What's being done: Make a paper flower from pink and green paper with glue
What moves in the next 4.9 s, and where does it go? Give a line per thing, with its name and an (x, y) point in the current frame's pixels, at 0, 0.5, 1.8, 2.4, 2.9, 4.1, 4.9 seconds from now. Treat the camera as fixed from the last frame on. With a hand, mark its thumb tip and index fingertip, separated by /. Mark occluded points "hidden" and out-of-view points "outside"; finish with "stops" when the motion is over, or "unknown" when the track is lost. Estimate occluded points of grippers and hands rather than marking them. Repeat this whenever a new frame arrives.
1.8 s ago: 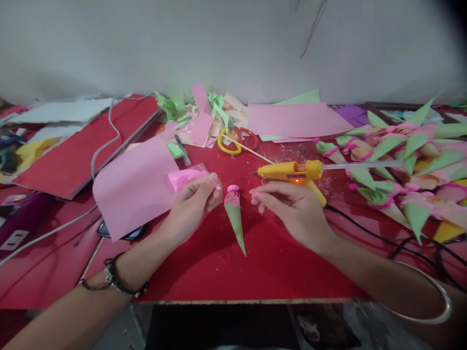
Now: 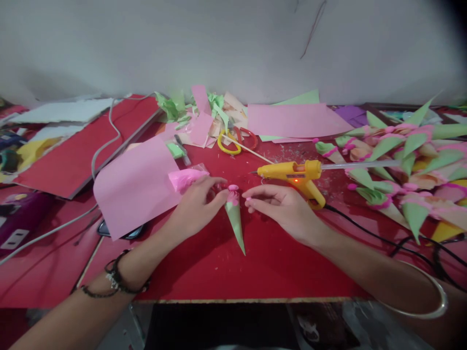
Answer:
green paper cone flower with pink top: (234, 214) (241, 217) (241, 219) (241, 219) (242, 217) (244, 218) (232, 197)
left hand: (227, 189)/(229, 186) (237, 207)/(242, 195) (242, 205)/(241, 200) (241, 205)/(240, 197) (240, 205)/(239, 196) (251, 222)/(240, 194) (242, 198)/(245, 190)
right hand: (248, 203)/(243, 197) (246, 202)/(243, 201) (245, 207)/(238, 205) (244, 205)/(244, 205) (250, 202)/(248, 202) (253, 199)/(245, 190) (257, 193)/(251, 187)

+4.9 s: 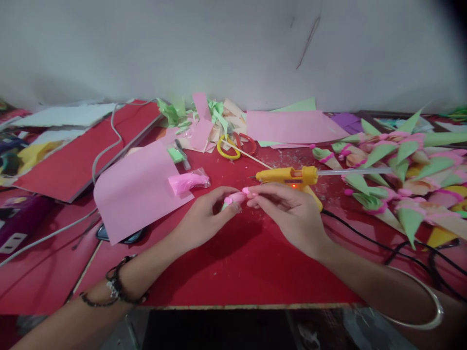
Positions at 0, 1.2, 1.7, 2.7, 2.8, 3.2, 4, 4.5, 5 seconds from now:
green paper cone flower with pink top: (231, 202) (243, 210) (240, 209) (238, 206) (238, 207) (209, 209) stops
plastic bag of pink clay: (188, 182) (188, 182) (188, 182) (188, 182) (188, 182) (193, 179) (233, 210) (233, 217) (220, 200)
left hand: (241, 202)/(244, 195) (250, 212)/(258, 189) (248, 210)/(254, 190) (241, 201)/(245, 196) (240, 206)/(246, 202) (204, 184)/(198, 169) (241, 225)/(241, 183) (250, 233)/(243, 196) (238, 211)/(225, 180)
right hand: (256, 198)/(250, 192) (257, 200)/(252, 202) (257, 198)/(261, 199) (243, 211)/(248, 196) (244, 211)/(247, 196) (249, 209)/(255, 208) (249, 216)/(241, 208) (245, 220)/(238, 215) (257, 201)/(257, 204)

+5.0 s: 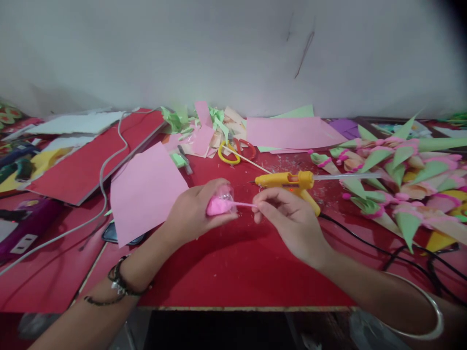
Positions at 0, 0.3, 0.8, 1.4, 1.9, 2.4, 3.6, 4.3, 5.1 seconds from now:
plastic bag of pink clay: (220, 203) (205, 187) (211, 196) (216, 204) (218, 207) (219, 208) (219, 210) (221, 213) (204, 179)
small piece of pink clay: (253, 206) (250, 206) (247, 209) (242, 216) (241, 217) (242, 214) hidden (241, 220) (243, 215)
left hand: (237, 214)/(225, 185) (218, 190)/(206, 170) (226, 206)/(216, 176) (233, 220)/(224, 184) (236, 224)/(227, 186) (236, 226)/(228, 188) (237, 225)/(230, 189) (240, 238)/(233, 193) (215, 192)/(211, 171)
right hand: (256, 204)/(255, 207) (250, 210)/(248, 203) (246, 214)/(249, 209) (245, 218)/(241, 215) (244, 220)/(238, 218) (243, 221)/(238, 209) (240, 226)/(238, 218) (241, 222)/(240, 223) (243, 213)/(236, 212)

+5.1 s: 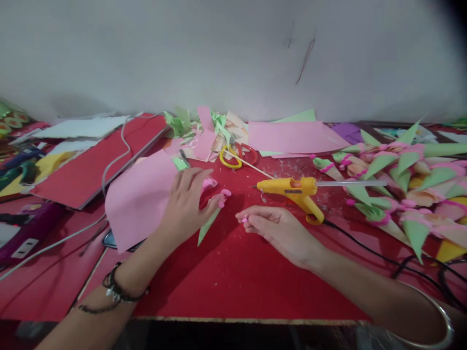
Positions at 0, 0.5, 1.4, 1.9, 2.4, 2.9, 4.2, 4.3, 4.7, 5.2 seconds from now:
green paper cone flower with pink top: (210, 217) (215, 209) (232, 220) (238, 222) (241, 232) (241, 234) (245, 240) stops
plastic bag of pink clay: (207, 184) (194, 187) (194, 187) (194, 187) (194, 187) (194, 187) (205, 190) (210, 195) (228, 219) (231, 226)
left hand: (217, 197)/(213, 176) (220, 210)/(218, 194) (238, 208)/(239, 213) (244, 213)/(243, 220) (250, 225)/(242, 228) (248, 229)/(248, 226) (203, 198)/(204, 182) (207, 201)/(210, 186) (246, 239)/(236, 204) (250, 246)/(240, 212)
right hand: (245, 219)/(239, 218) (241, 226)/(236, 222) (245, 219)/(243, 214) (247, 216)/(246, 212) (246, 218)/(244, 218) (243, 220)/(246, 218) (247, 216)/(245, 216) (248, 216)/(245, 215) (245, 227)/(237, 224) (240, 233)/(233, 231)

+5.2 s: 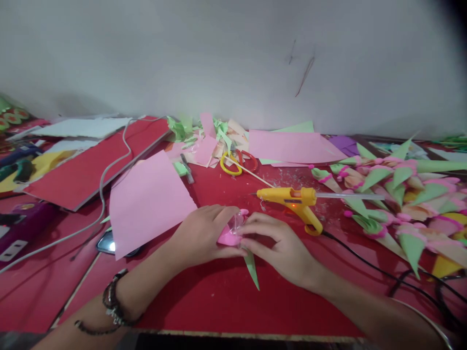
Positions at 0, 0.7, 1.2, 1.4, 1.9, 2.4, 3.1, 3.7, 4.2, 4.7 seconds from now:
plastic bag of pink clay: (231, 234) (219, 221) (223, 228) (225, 230) (225, 230) (225, 230) (225, 230) (224, 228) (212, 205) (197, 209)
small piece of pink clay: hidden (251, 216) (252, 218) (248, 214) (248, 226) (245, 227) (245, 232) (250, 228) (249, 221) (251, 217)
left hand: (249, 255)/(239, 219) (235, 230)/(226, 208) (240, 239)/(231, 216) (242, 241)/(232, 218) (241, 241)/(233, 220) (243, 243)/(234, 218) (241, 242)/(233, 219) (239, 239)/(231, 216) (223, 212)/(212, 195) (233, 221)/(235, 206)
right hand: (239, 242)/(232, 239) (261, 212)/(254, 221) (248, 224)/(255, 221) (245, 229)/(248, 212) (249, 223)/(248, 235) (245, 231)/(246, 227) (245, 235)/(241, 230) (246, 231)/(248, 227) (252, 219)/(246, 217) (254, 216)/(246, 221)

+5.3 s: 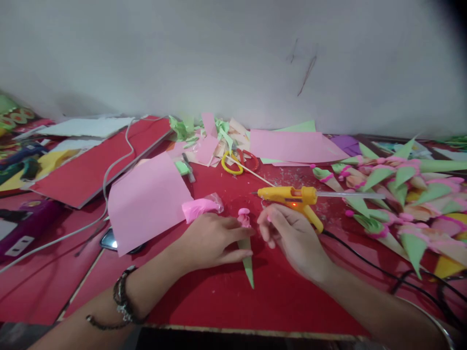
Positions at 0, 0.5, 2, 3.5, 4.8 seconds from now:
green paper cone flower with pink top: (245, 244) (233, 220) (236, 215) (246, 234) (233, 227)
left hand: (250, 253)/(248, 238) (234, 228)/(240, 207) (242, 220)/(246, 213) (250, 239)/(257, 230) (240, 234)/(238, 200)
right hand: (265, 208)/(257, 223) (258, 216)/(255, 228) (258, 217)/(251, 214) (253, 221)/(254, 221) (272, 209)/(265, 217)

